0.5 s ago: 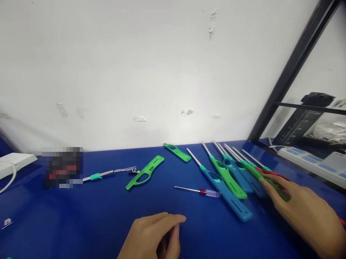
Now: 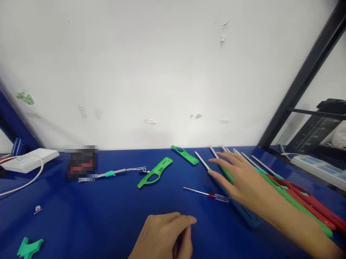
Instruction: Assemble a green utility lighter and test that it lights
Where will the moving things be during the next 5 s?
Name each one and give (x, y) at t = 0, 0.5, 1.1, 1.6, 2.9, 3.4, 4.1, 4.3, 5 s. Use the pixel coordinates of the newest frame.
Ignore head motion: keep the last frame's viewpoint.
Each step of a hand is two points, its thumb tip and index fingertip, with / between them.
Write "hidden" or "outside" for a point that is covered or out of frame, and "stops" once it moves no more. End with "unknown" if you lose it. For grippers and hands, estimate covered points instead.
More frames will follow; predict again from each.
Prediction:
green lighter shell half: (156, 172) (156, 172) (156, 172) (156, 172) (159, 175) (166, 176) (180, 207) (180, 207) (181, 216)
green lighter shell half: (185, 155) (185, 155) (186, 163) (190, 162) (188, 163) (187, 161) (183, 165) stops
metal nozzle tube with igniter and wires: (115, 173) (115, 173) (116, 173) (117, 173) (115, 173) (115, 173) (115, 173) (117, 173) (135, 181)
left hand: (177, 225)/(197, 224) (161, 193)/(166, 193) (137, 179)/(135, 168) (142, 176)/(139, 165) (145, 192)/(141, 181) (150, 193)/(147, 183) (157, 192)/(152, 185) (144, 176)/(141, 165) (154, 189)/(151, 177)
right hand: (210, 173)/(210, 161) (188, 175)/(185, 164) (187, 179)/(186, 169) (192, 173)/(191, 163) (187, 182)/(186, 172) (191, 181)/(189, 170) (180, 207)/(184, 205) (181, 207)/(183, 205) (184, 219)/(172, 172)

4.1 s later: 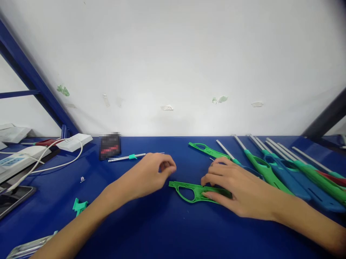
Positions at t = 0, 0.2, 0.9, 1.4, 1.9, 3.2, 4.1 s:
green lighter shell half: (200, 193) (200, 193) (201, 202) stops
metal nozzle tube with igniter and wires: (137, 156) (138, 156) (154, 164) (168, 172) (168, 174) (167, 177) (168, 187)
left hand: (175, 176)/(170, 169) (162, 161)/(159, 150) (172, 174)/(169, 162) (183, 174)/(185, 174) (187, 172)/(183, 174) (176, 170)/(187, 174) (162, 194)/(182, 185)
right hand: (200, 193)/(203, 191) (201, 192)/(202, 191) (204, 204)/(191, 158) (202, 175)/(200, 170) (204, 174)/(204, 172) (205, 175)/(203, 175) (208, 189)/(205, 192)

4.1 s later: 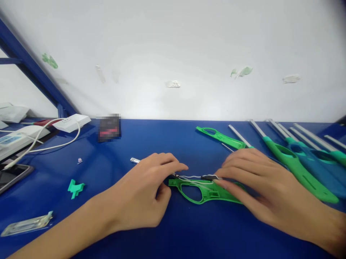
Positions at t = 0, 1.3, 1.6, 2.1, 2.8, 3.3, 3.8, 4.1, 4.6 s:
metal nozzle tube with igniter and wires: (171, 174) (163, 180) (163, 181) (165, 182) stops
left hand: (163, 180)/(187, 173) (165, 179)/(168, 192) (166, 180)/(174, 187) (172, 179)/(173, 189) (175, 178)/(170, 187) (186, 182)/(192, 187) (183, 177)/(191, 187) stops
right hand: (220, 179)/(215, 182) (217, 180)/(212, 181) (215, 180)/(210, 182) (216, 182)/(209, 183) (214, 178)/(211, 183) (217, 179)/(211, 181) (217, 180)/(212, 182) (216, 186)/(212, 188) (216, 190)/(212, 196)

